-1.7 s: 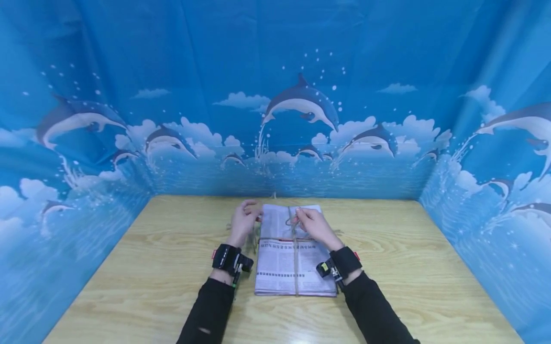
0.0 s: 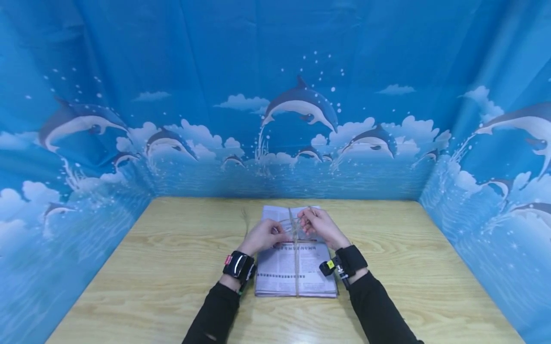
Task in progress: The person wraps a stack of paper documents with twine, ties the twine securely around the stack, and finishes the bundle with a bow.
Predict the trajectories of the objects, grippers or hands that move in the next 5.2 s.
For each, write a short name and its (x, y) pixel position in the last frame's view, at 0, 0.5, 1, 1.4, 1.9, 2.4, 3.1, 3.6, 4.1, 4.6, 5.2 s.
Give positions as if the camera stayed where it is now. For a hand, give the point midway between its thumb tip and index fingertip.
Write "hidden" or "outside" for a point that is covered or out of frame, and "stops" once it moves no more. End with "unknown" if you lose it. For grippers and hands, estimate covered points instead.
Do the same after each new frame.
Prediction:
left hand: (285, 239) (286, 217) (288, 219) (280, 216) (269, 209) (247, 201) (228, 219) (247, 227) (274, 227) (276, 228) (259, 240)
right hand: (299, 214) (298, 214) (294, 220) (298, 214) (336, 201) (359, 198) (372, 210) (351, 213) (304, 229) (306, 228) (324, 236)

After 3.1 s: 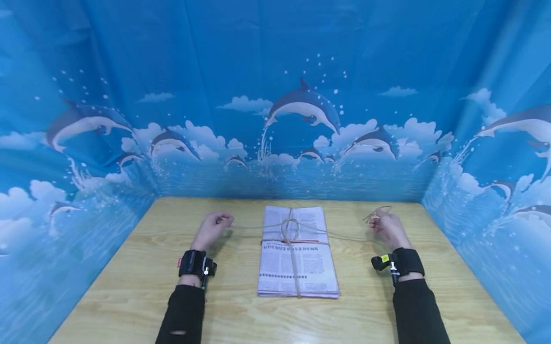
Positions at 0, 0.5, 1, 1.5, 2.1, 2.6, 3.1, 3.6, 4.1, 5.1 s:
left hand: (231, 219) (250, 227) (276, 227) (278, 228) (261, 240) (254, 244) (249, 245) (250, 238) (266, 228) (286, 222)
right hand: (374, 211) (353, 214) (306, 229) (308, 228) (325, 237) (332, 239) (334, 241) (333, 233) (330, 213) (364, 192)

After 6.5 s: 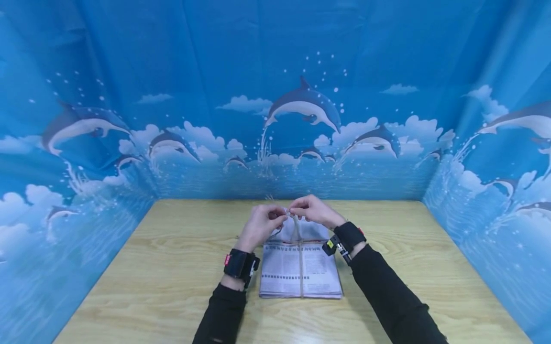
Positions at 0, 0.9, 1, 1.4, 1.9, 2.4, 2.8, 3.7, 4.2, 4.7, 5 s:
left hand: (286, 217) (276, 215) (272, 210) (252, 193) (249, 196) (272, 214) (304, 245) (289, 218) (284, 215) stops
right hand: (288, 211) (294, 214) (295, 212) (296, 211) (298, 218) (299, 216) (295, 215) (292, 219) (293, 246) (306, 235) (316, 228)

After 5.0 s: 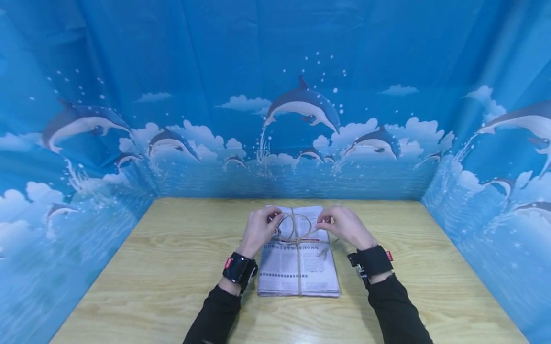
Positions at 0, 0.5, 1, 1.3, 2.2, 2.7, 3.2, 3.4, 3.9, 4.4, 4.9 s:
left hand: (282, 214) (285, 219) (283, 225) (280, 224) (279, 224) (280, 225) (275, 222) (281, 224) (288, 223) (281, 217) (287, 235)
right hand: (314, 228) (319, 230) (324, 222) (307, 235) (300, 242) (297, 244) (295, 236) (294, 244) (291, 240) stops

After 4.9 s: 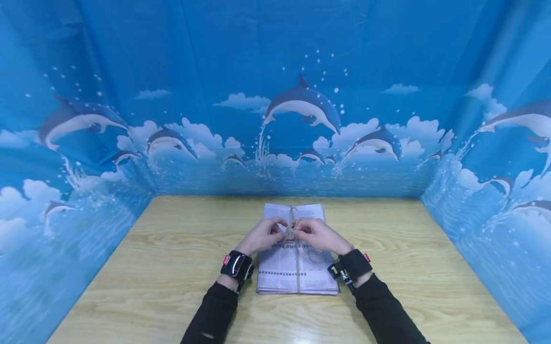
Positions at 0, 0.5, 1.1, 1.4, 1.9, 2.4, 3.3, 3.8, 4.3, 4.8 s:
left hand: (286, 233) (273, 246) (293, 220) (295, 224) (291, 230) (286, 225) (285, 218) (283, 214) (287, 218) (289, 220)
right hand: (293, 235) (296, 233) (292, 236) (291, 237) (292, 237) (293, 237) (289, 248) (295, 239) stops

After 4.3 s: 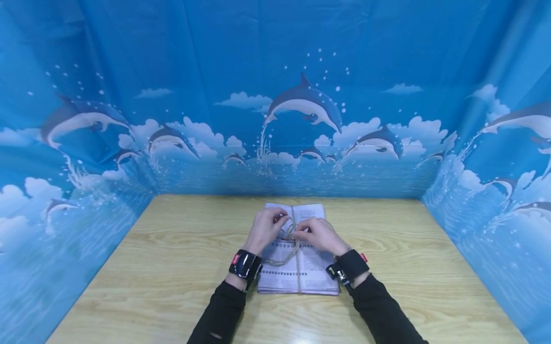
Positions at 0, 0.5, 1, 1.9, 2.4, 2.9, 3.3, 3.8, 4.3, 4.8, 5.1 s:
left hand: (288, 218) (290, 219) (290, 220) (292, 235) (290, 247) (289, 249) (291, 255) (284, 253) (287, 249) (284, 256) (285, 256)
right hand: (293, 236) (293, 238) (294, 234) (299, 234) (302, 232) (301, 231) (298, 235) (312, 224) (310, 230) (314, 229) (315, 228)

